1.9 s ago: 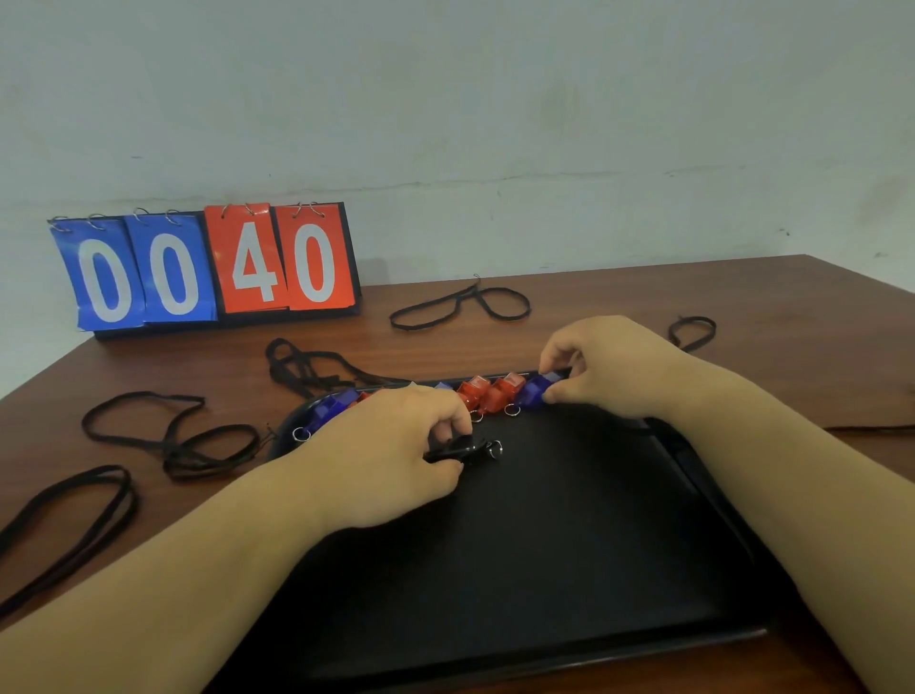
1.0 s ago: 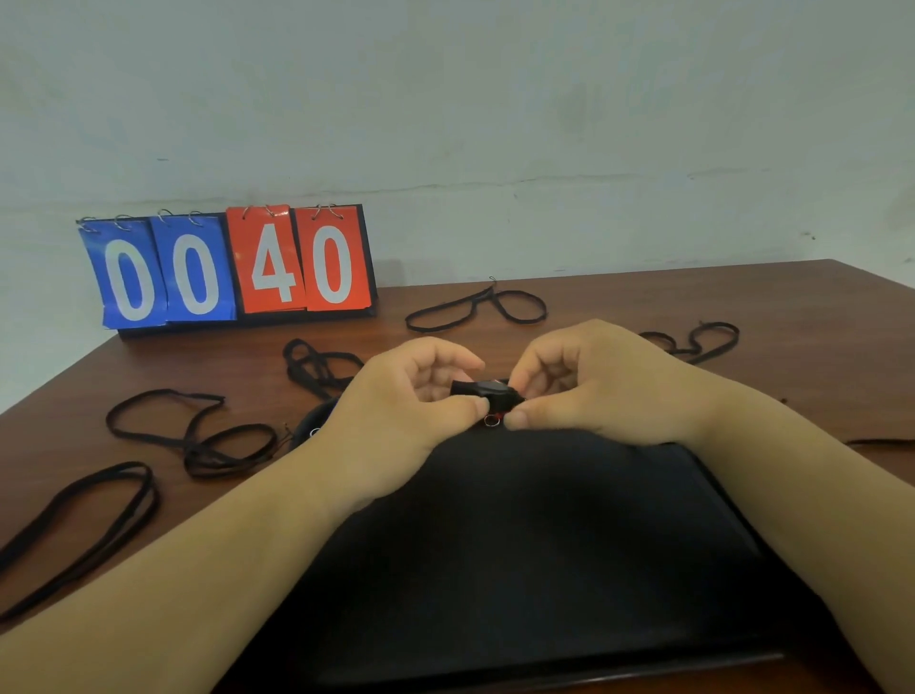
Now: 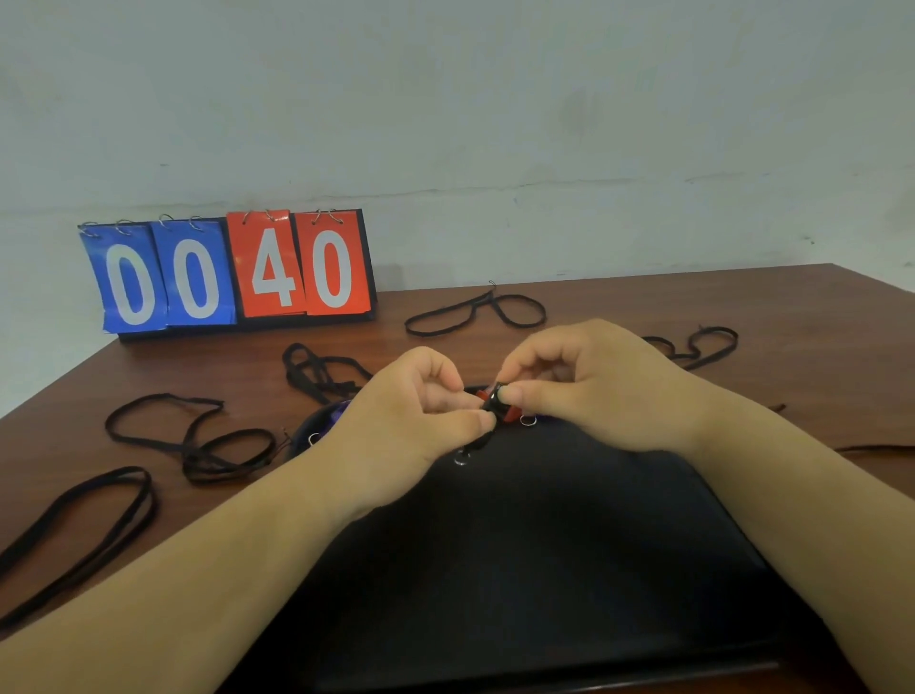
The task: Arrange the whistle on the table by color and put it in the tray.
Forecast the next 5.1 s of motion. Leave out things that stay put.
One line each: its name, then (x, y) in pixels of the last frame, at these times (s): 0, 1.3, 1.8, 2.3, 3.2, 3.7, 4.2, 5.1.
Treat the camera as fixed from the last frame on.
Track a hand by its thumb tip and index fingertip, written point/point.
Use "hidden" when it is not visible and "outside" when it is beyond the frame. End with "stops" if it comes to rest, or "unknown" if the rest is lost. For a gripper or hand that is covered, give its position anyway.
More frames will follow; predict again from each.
black whistle: (488, 416) (588, 406) (593, 413) (599, 415) (588, 397) (595, 395) stops
black lanyard cord: (876, 448) (876, 448) (876, 448) (876, 448) (876, 448) (876, 448) (876, 448) outside
left hand: (487, 418)/(465, 391) (501, 479)/(517, 447) (502, 478)/(515, 449) (502, 479)/(516, 449) (502, 481)/(514, 448) (513, 481)/(516, 452) (763, 459)/(745, 431) outside
right hand: (504, 391)/(498, 390) (605, 414)/(591, 388) (600, 424)/(581, 406) (594, 405)/(589, 410) (596, 406)/(575, 383) (631, 383)/(615, 353) outside outside

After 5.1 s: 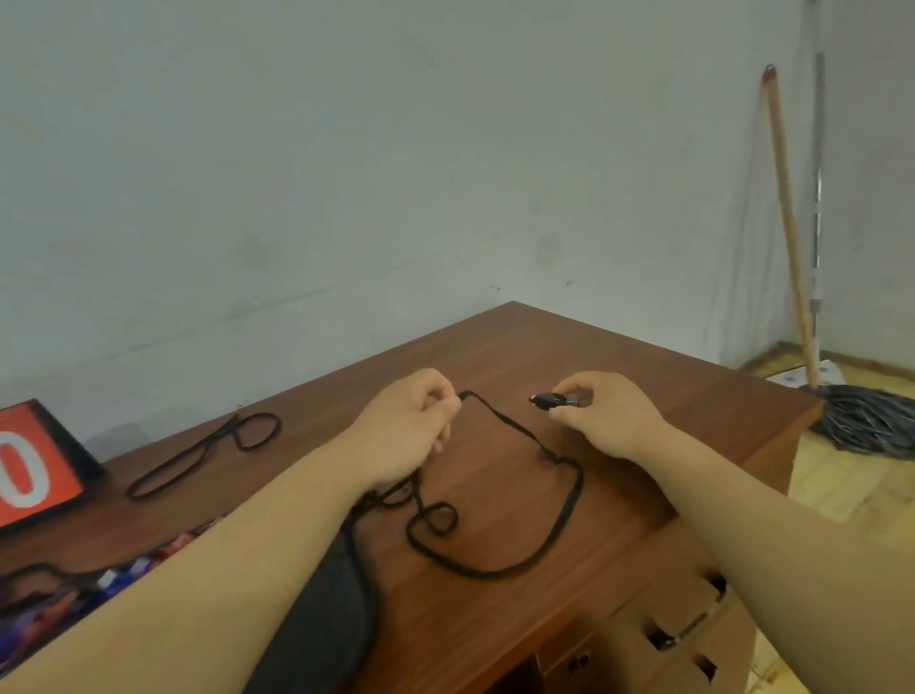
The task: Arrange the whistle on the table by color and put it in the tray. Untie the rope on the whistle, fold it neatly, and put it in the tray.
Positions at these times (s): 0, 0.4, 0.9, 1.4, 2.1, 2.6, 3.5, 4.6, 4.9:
black whistle: (552, 401) (324, 468) (281, 511) (301, 506) (299, 500) (301, 496) (287, 498) stops
black lanyard cord: (508, 515) (337, 588) (308, 657) (308, 657) (308, 657) (308, 657) (308, 657) outside outside
left hand: (454, 395)/(458, 410) (196, 545)/(186, 570) (222, 546)/(221, 504) (267, 526)/(268, 487) (268, 520)/(266, 492) (291, 519)/(263, 505) (264, 526)/(256, 476) outside outside
right hand: (546, 406)/(550, 395) (333, 472)/(322, 450) (287, 506)/(290, 493) (308, 509)/(302, 494) (308, 493)/(298, 483) (315, 492)/(299, 481) (291, 480)/(289, 463) (126, 539)/(131, 545) outside

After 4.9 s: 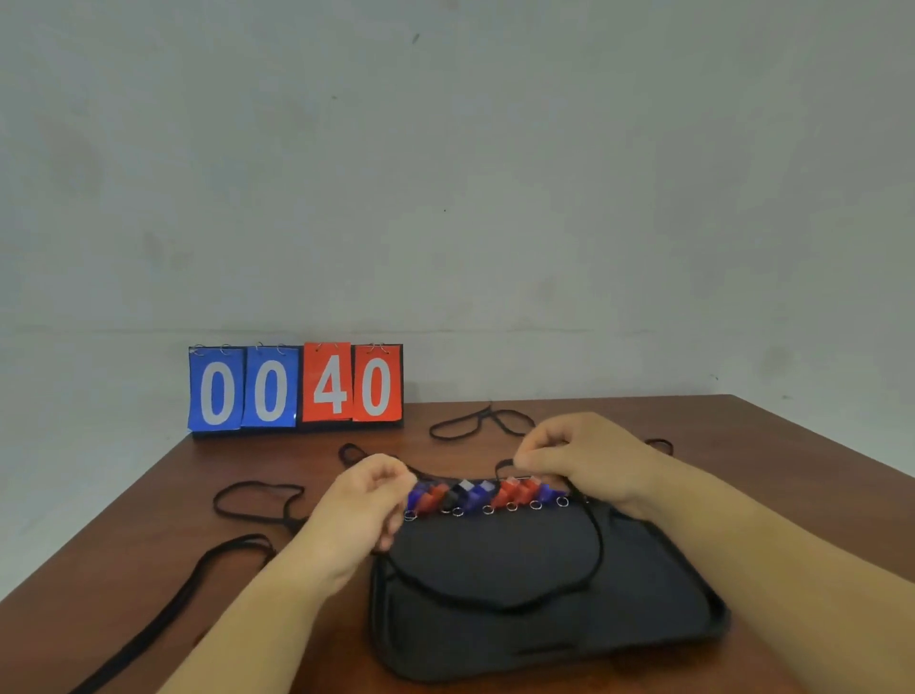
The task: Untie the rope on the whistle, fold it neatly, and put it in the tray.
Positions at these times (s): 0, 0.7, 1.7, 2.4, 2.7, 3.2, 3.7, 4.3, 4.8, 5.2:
black lanyard cord: (493, 601) (496, 535) (468, 383) (469, 377) (471, 381) (474, 377) (495, 363) (499, 396) (498, 588) (485, 628)
left hand: (408, 479)/(413, 489) (494, 477)/(451, 399) (456, 305)/(462, 332) (424, 290)/(449, 322) (425, 289)/(452, 325) (415, 284)/(438, 318) (458, 331)/(457, 336) (457, 387)/(467, 378) (455, 592)/(460, 599) (445, 635)/(440, 655)
right hand: (522, 463)/(521, 469) (471, 416)/(470, 416) (516, 408)/(517, 411) (509, 411)/(518, 417) (508, 420)/(498, 428) (530, 397)/(535, 402) (563, 363)/(566, 366) (573, 384)/(571, 381) (600, 564)/(601, 568) (599, 613)/(598, 624)

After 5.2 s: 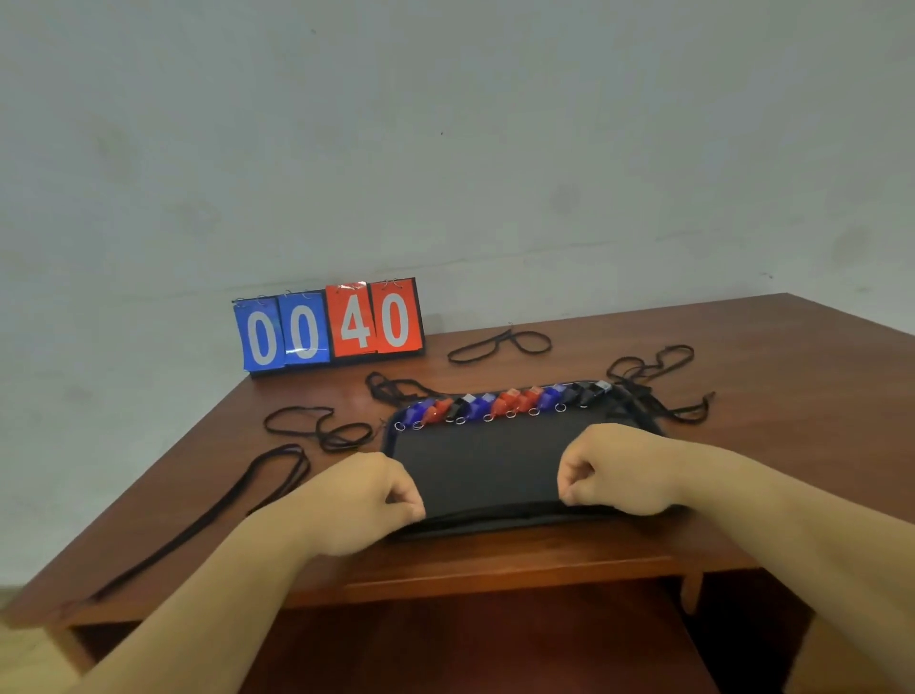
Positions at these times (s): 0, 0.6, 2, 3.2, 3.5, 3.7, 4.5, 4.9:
black lanyard cord: (490, 515) (495, 516) (490, 536) stops
black lanyard cord: (222, 504) (222, 504) (315, 511) (448, 369) (456, 375) (460, 382) (523, 385) (524, 371)
left hand: (424, 508)/(421, 522) (422, 509)/(425, 519) (249, 510)/(250, 511) (302, 363)/(316, 346) (336, 342)/(340, 341) (410, 313)/(418, 319) (517, 357)/(518, 326) (503, 335)/(499, 353)
right hand: (563, 492)/(564, 501) (543, 482)/(544, 483) (269, 496)/(271, 502) (572, 337)/(571, 336) (583, 325)/(586, 319) (572, 310)/(568, 303) (510, 308)/(495, 308) (526, 290)/(516, 280)

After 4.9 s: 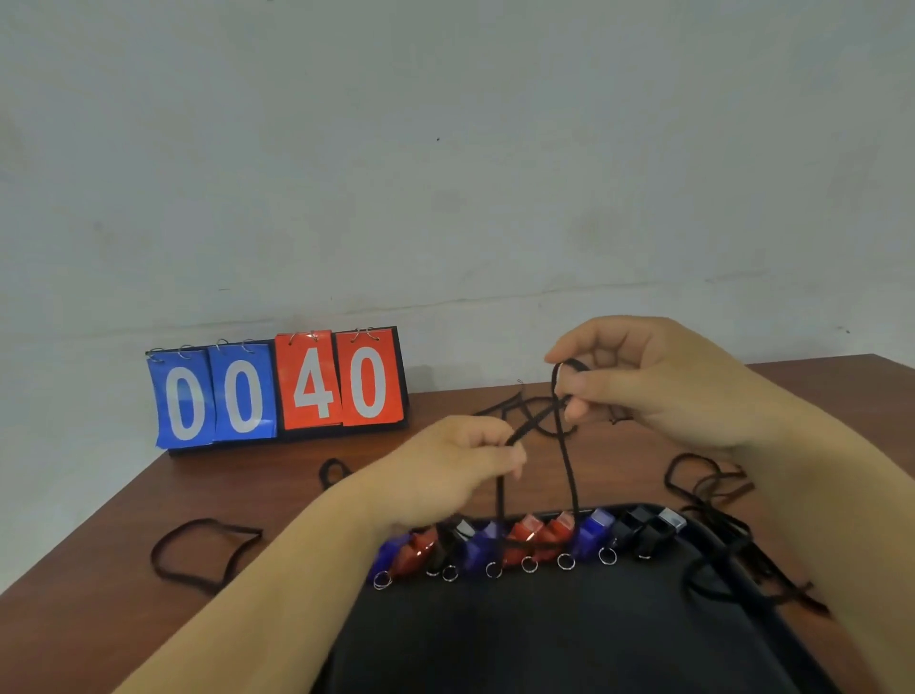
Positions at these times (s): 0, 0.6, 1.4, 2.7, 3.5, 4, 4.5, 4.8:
black lanyard cord: (538, 451) (533, 446) (436, 399) (445, 406) (510, 640) outside outside outside
left hand: (523, 451)/(516, 482) (558, 493)/(534, 405) (370, 302)/(378, 355) (349, 290)/(359, 339) (389, 636)/(395, 648) outside outside outside
right hand: (565, 385)/(549, 367) (542, 417)/(534, 403) (509, 446)/(516, 450) (513, 456)/(542, 491) (638, 613)/(630, 617) outside outside outside

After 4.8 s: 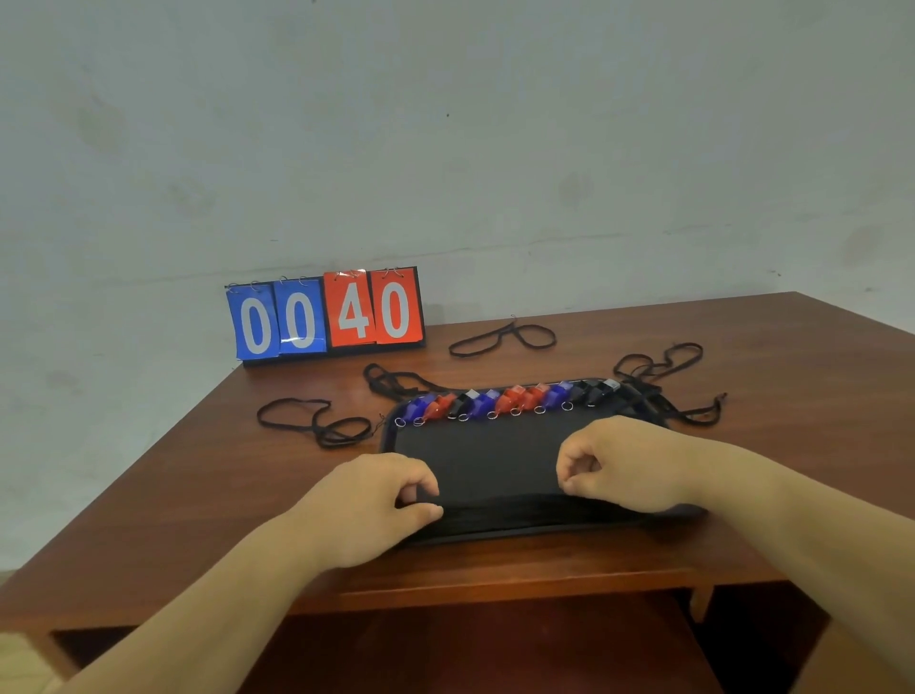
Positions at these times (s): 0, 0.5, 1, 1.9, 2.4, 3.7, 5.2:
black lanyard cord: (315, 422) (315, 422) (315, 422) (318, 403) (367, 380) (383, 317) (372, 324)
left hand: (441, 505)/(438, 498) (434, 496)/(437, 488) (327, 441)/(328, 401) (311, 421)/(308, 442) (274, 405)/(291, 418) (359, 306)/(365, 330) (306, 261)/(304, 286)
right hand: (562, 479)/(562, 489) (530, 474)/(531, 478) (380, 435)/(374, 420) (347, 367)/(359, 383) (469, 347)/(473, 367) (474, 299)/(477, 317) (434, 368)/(423, 372)

